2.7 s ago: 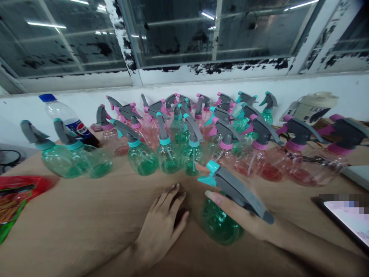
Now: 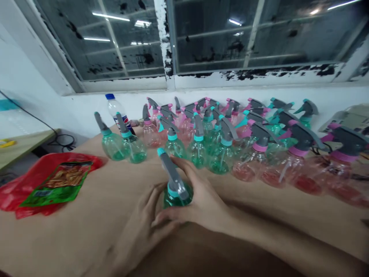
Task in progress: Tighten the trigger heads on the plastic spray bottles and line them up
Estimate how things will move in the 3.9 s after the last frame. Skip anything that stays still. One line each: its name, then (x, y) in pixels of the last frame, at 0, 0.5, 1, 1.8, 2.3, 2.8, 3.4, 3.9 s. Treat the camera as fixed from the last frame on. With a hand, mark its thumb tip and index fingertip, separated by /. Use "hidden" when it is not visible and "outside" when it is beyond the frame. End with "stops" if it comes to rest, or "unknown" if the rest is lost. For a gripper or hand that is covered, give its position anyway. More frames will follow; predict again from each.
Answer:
green spray bottle with grey trigger head: (177, 191) (146, 157) (150, 146) (153, 140) stops
green spray bottle with grey trigger head: (174, 143) (174, 143) (173, 145) (199, 184) (241, 205) (247, 189) (256, 195) (257, 194)
left hand: (177, 215)/(172, 184) (151, 167)/(141, 151) (155, 154)/(145, 141) (164, 173)/(162, 166) (248, 251)/(229, 195) (237, 233)/(224, 181) (223, 222)/(218, 187) unknown
right hand: (160, 220)/(171, 160) (171, 155)/(182, 136) (166, 144)/(173, 142) (190, 190)/(203, 176) (231, 209)/(233, 172) (239, 175)/(239, 166) (242, 176)/(240, 175) (243, 180)/(239, 171)

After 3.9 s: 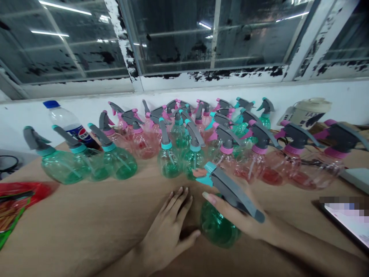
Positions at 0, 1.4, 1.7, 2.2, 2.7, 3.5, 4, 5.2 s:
green spray bottle with grey trigger head: (223, 209) (226, 212) (225, 209) (223, 206) (226, 210) (226, 209) (224, 221) (138, 164)
right hand: (207, 196)/(203, 186) (207, 197)/(207, 194) (208, 201)/(202, 185) (209, 194)/(206, 186) (207, 198)/(207, 195) (210, 194)/(207, 187) (206, 211)/(200, 188) (168, 165)/(173, 146)

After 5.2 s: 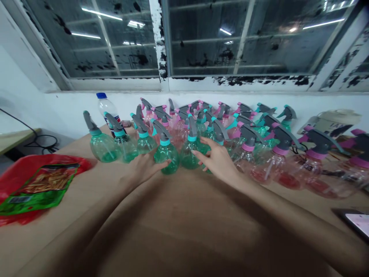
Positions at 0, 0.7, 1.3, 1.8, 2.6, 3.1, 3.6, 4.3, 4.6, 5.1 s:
green spray bottle with grey trigger head: (165, 150) (167, 144) stops
green spray bottle with grey trigger head: (192, 146) (192, 152) (219, 194) (253, 199) (256, 187) (260, 183) (260, 183) (261, 182) (262, 183) (259, 184)
left hand: (170, 160)/(160, 151) (172, 152)/(159, 143) (215, 224)/(205, 186) (255, 240)/(232, 188) (209, 196)/(211, 182) stops
right hand: (195, 152)/(198, 137) (189, 151)/(194, 144) (226, 205)/(222, 186) (237, 185)/(233, 167) (241, 173)/(232, 168) (244, 172)/(244, 173) (244, 174)/(242, 172) (245, 171)/(243, 173) (245, 172)/(241, 171) (242, 175)/(240, 174)

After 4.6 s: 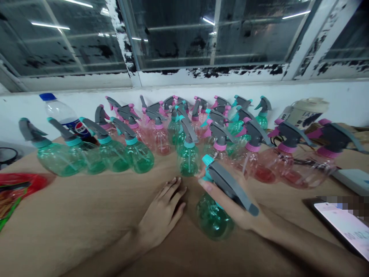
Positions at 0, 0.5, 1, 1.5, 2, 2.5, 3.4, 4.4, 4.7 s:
green spray bottle with grey trigger head: (218, 202) (217, 201) (219, 200) (217, 200) (217, 201) (216, 204) (213, 200) (158, 197) (150, 184)
left hand: (183, 204)/(187, 189) (182, 204)/(187, 188) (183, 204)/(187, 188) (183, 204)/(187, 189) (183, 204)/(187, 189) (182, 204)/(187, 188) (183, 205)/(187, 189) (161, 220)/(155, 191) (152, 198)/(145, 171)
right hand: (205, 185)/(203, 183) (204, 188)/(203, 186) (203, 184)/(204, 185) (204, 188)/(201, 185) (204, 186)/(201, 182) (203, 188)/(198, 181) (203, 184)/(202, 187) (132, 204)/(149, 171) (167, 196)/(175, 171)

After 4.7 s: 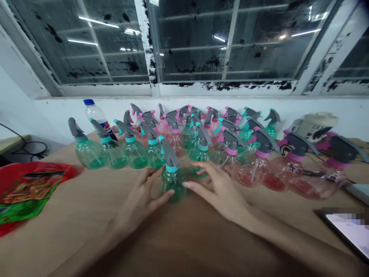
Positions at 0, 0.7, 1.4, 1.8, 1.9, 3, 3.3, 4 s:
green spray bottle with grey trigger head: (172, 176) (176, 155) (177, 151) stops
green spray bottle with grey trigger head: (202, 153) (202, 153) (202, 155) (203, 165) (205, 174) (242, 205) (232, 187) (237, 191)
left hand: (170, 190)/(166, 167) (174, 165)/(169, 150) (177, 162)/(169, 148) (189, 193)/(182, 171) (195, 204)/(186, 173) (215, 237)/(209, 191) (195, 203)/(194, 186) (195, 204)/(194, 187)
right hand: (188, 186)/(193, 168) (210, 164)/(213, 154) (198, 157)/(204, 151) (199, 170)/(208, 159) (202, 181)/(209, 167) (229, 186)/(225, 177) (223, 170)/(221, 170) (225, 176)/(222, 171)

